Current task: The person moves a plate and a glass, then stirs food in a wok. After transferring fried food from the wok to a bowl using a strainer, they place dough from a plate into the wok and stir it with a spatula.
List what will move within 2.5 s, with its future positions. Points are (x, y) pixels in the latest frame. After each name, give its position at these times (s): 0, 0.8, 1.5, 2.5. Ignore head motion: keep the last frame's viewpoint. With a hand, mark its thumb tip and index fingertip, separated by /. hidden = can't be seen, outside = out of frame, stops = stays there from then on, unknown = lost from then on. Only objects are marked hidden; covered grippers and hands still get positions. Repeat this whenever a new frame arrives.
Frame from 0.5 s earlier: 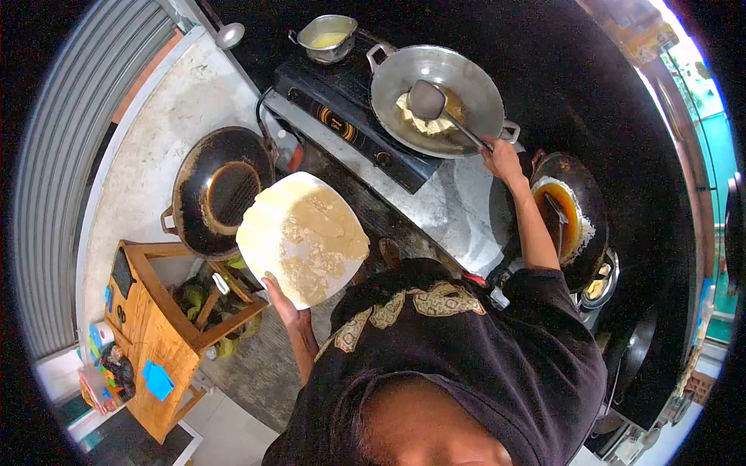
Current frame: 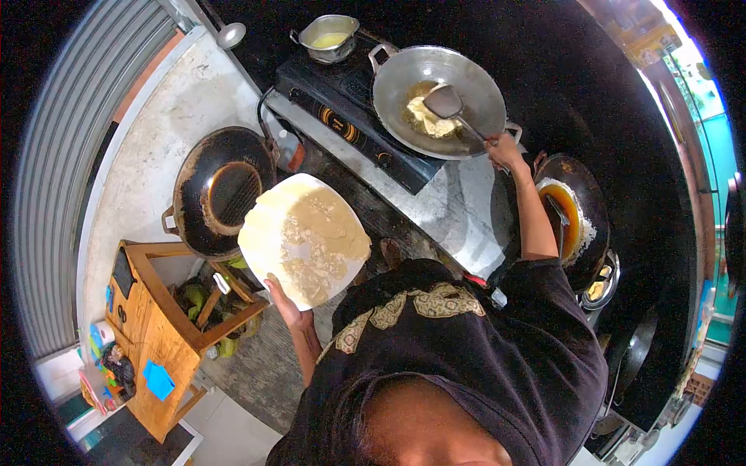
metal spatula with dark handle: (458, 118) (495, 112) (478, 120) (476, 121)
right hand: (481, 143)/(483, 141) (522, 137)/(521, 132) (508, 143)/(507, 135) (510, 146)/(509, 138)

